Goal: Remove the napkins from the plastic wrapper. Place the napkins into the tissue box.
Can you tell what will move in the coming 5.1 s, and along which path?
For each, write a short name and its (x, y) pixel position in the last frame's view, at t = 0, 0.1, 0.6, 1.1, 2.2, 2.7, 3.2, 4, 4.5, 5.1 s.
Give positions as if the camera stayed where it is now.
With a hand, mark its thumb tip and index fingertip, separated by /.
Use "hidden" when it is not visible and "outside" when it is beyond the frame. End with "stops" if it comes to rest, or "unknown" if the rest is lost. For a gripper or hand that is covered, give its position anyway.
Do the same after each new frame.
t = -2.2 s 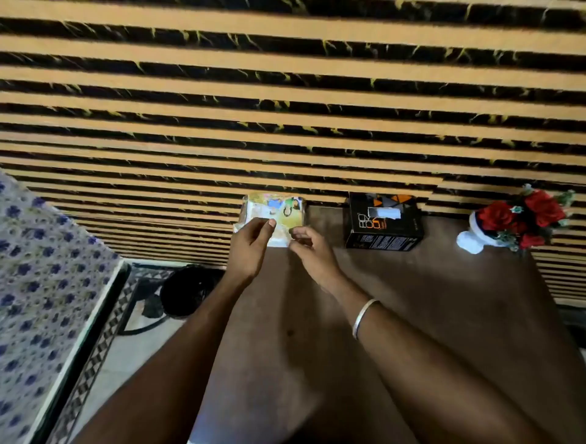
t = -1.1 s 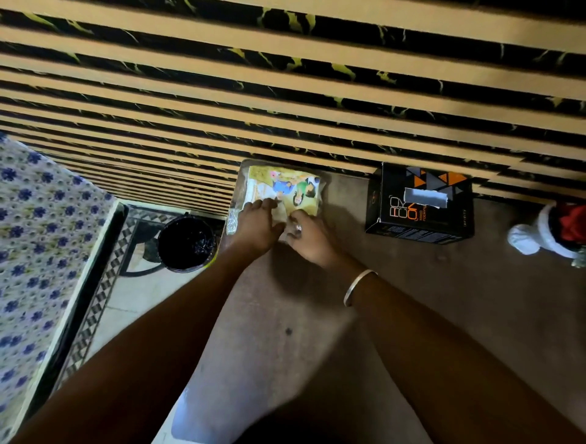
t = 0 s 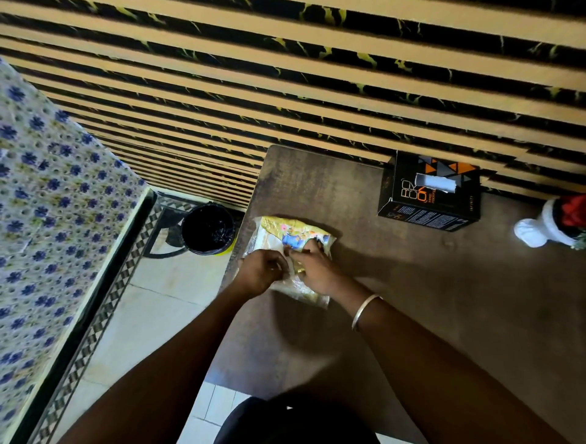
clear and yellow plastic wrapper: (288, 255) (288, 256) (285, 261) (285, 262) (288, 253) (290, 250) (293, 257) (312, 212) (309, 207) (285, 215)
stack of white napkins with orange border: (287, 251) (286, 253) (286, 256) (286, 255) (291, 253) (292, 250) (295, 256) (213, 257) (255, 260) (287, 300)
left hand: (281, 277)/(286, 275) (280, 289)/(285, 286) (268, 310)/(273, 312) (266, 333)/(266, 334) (271, 273)/(285, 269) (295, 263)/(295, 260) (298, 261)/(299, 254) (211, 268)/(218, 260) (245, 276)/(249, 253) (280, 300)/(276, 287)
right hand: (300, 275)/(285, 248) (297, 277)/(285, 248) (297, 293)/(290, 267) (300, 327)/(302, 318) (285, 287)/(291, 292) (308, 226)/(317, 226) (323, 227)/(320, 230) (365, 211)/(362, 207) (346, 213)/(342, 210) (312, 231)/(327, 197)

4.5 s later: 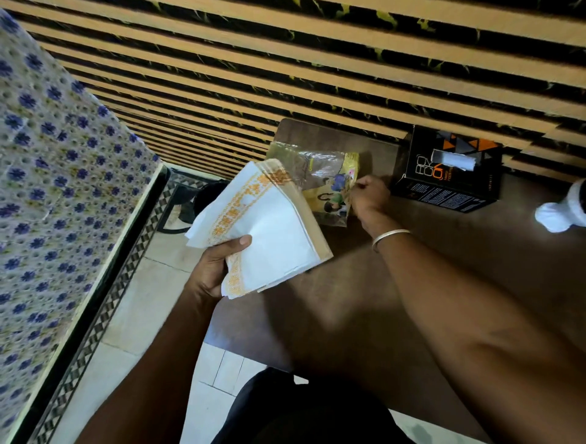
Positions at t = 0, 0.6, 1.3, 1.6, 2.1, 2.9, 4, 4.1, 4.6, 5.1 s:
clear and yellow plastic wrapper: (319, 183) (294, 189) (301, 192) stops
stack of white napkins with orange border: (261, 229) (293, 272) (292, 269) (291, 270) (294, 273) stops
black and orange tissue box: (448, 168) (448, 168) (448, 168) (448, 168) (448, 168) (454, 170) (457, 269) (456, 269) (449, 271) (455, 272)
left hand: (251, 246)/(256, 224) (285, 273)/(283, 260) (275, 263)/(254, 257) (278, 268)/(258, 260) (283, 238)/(256, 216) (431, 202)/(421, 174) (391, 278)/(379, 257) (389, 281)/(377, 259) (396, 278)/(394, 262) (366, 277)/(362, 269)
right hand: (356, 190)/(352, 186) (320, 205)/(338, 171) (317, 267)/(328, 274) (315, 269)/(326, 276) (354, 244)/(360, 242) (459, 206)/(490, 180) (439, 300)/(498, 264) (422, 293)/(475, 235) (403, 298)/(414, 218) (418, 304)/(425, 224)

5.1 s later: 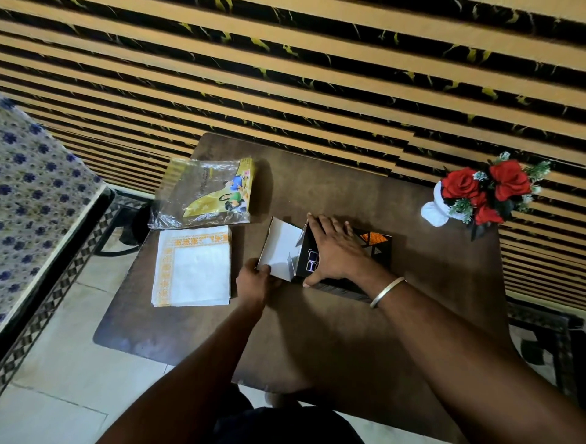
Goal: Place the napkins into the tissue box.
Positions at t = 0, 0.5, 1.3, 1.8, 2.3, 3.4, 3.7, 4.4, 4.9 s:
stack of white napkins with orange border: (192, 267) (192, 267) (192, 267) (192, 267) (197, 266) (216, 256) (239, 242) (262, 239) (279, 241)
black and orange tissue box: (343, 257) (357, 260) stops
left hand: (265, 267)/(265, 261) (287, 264)/(290, 250) (310, 294)/(294, 282) (253, 248)/(235, 235) (201, 258)/(178, 263) (203, 264)/(210, 248) (227, 250)/(233, 234) (251, 251)/(258, 235) (262, 239)/(270, 226)
right hand: (304, 285)/(311, 213) (307, 257)/(309, 245) (305, 294)/(317, 219) (310, 291)/(307, 226) (310, 292)/(311, 235) (308, 292)/(310, 230) (306, 293)/(311, 228) (297, 231)/(305, 233) (302, 238)/(315, 242)

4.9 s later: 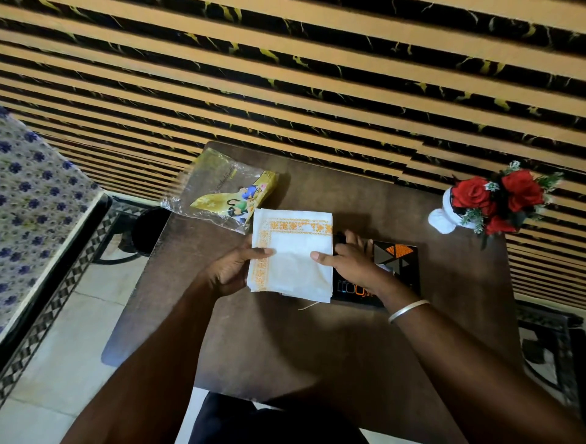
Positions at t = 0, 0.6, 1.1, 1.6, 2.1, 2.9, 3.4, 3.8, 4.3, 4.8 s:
stack of white napkins with orange border: (291, 255) (288, 254) (280, 254) (290, 269) (299, 267) (299, 271) (301, 265) (301, 262) (305, 261) (310, 264)
black and orange tissue box: (375, 272) (373, 270) (375, 269) (375, 268) (375, 268) (374, 269) (373, 266) stops
left hand: (274, 254)/(281, 239) (271, 256)/(280, 247) (263, 259)/(271, 251) (269, 278)/(280, 268) (276, 259)/(284, 256) (280, 268)/(283, 271) (284, 264)/(292, 261) (279, 262)/(288, 257) (294, 257)/(303, 255) (310, 269)/(313, 258)
right hand: (315, 252)/(327, 254) (314, 253)/(321, 251) (325, 312)/(327, 233) (327, 304)/(329, 223) (327, 304)/(327, 222) (324, 304)/(323, 223) (324, 303)/(319, 224) (327, 298)/(322, 220) (321, 297)/(316, 220) (321, 301)/(314, 227)

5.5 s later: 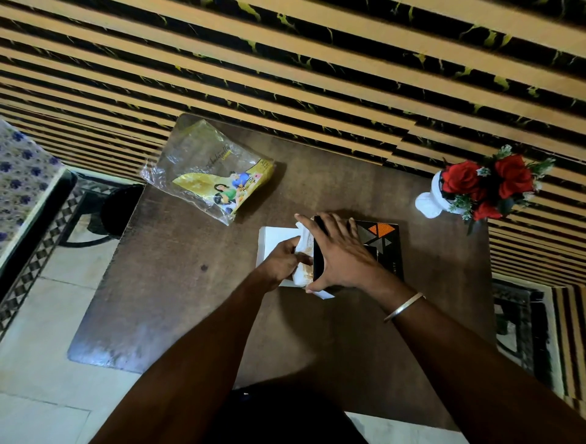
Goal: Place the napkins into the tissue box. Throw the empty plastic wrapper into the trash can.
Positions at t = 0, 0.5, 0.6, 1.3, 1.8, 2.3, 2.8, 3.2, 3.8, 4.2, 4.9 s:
left hand: (310, 265)/(316, 253) (310, 263)/(321, 252) (311, 262)/(320, 251) (324, 264)/(305, 229) (305, 278)/(307, 263) (311, 280)/(308, 263) (290, 245)/(282, 230) (268, 252)/(260, 226) (303, 236)/(304, 227) (313, 234)/(314, 225) (323, 243)/(309, 227)
right hand: (307, 292)/(300, 213) (306, 292)/(297, 215) (307, 292)/(297, 216) (304, 290)/(298, 213) (305, 290)/(298, 212) (306, 292)/(299, 216) (319, 296)/(308, 215) (302, 275)/(301, 213) (310, 245)/(314, 222) (400, 233)/(402, 232) (405, 250)/(395, 258)

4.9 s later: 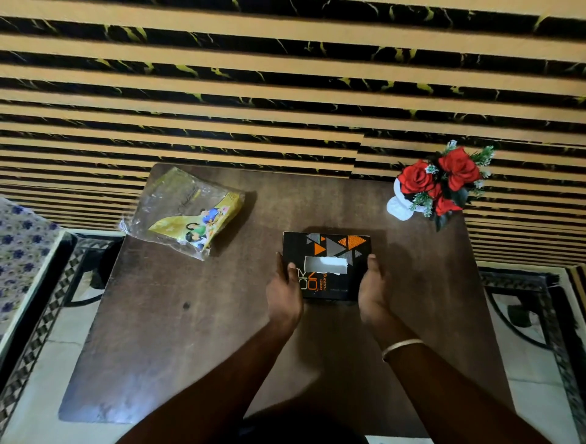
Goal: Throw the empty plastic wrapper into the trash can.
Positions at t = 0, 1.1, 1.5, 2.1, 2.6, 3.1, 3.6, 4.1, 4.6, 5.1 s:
clear and yellow plastic wrapper: (183, 211) (183, 211) (183, 211) (184, 212) (191, 218) (186, 233) (103, 280) outside outside (62, 230)
black and orange tissue box: (328, 265) (302, 194) (301, 189) (314, 186) (314, 186) (314, 186) (314, 186) (314, 186) (314, 186) hidden
left hand: (291, 262)/(277, 249) (272, 176)/(270, 165) (252, 161)/(228, 150) (180, 226)/(131, 209) (179, 222)/(175, 191) (179, 232)/(183, 224) (90, 288)/(95, 269) outside outside (43, 228)/(54, 227)
right hand: (374, 256)/(370, 266) (332, 181)/(336, 166) (315, 170)/(327, 153) (214, 229)/(233, 188) (205, 228)/(192, 181) (193, 242)/(178, 210) (107, 288)/(87, 262) outside outside (49, 228)/(57, 224)

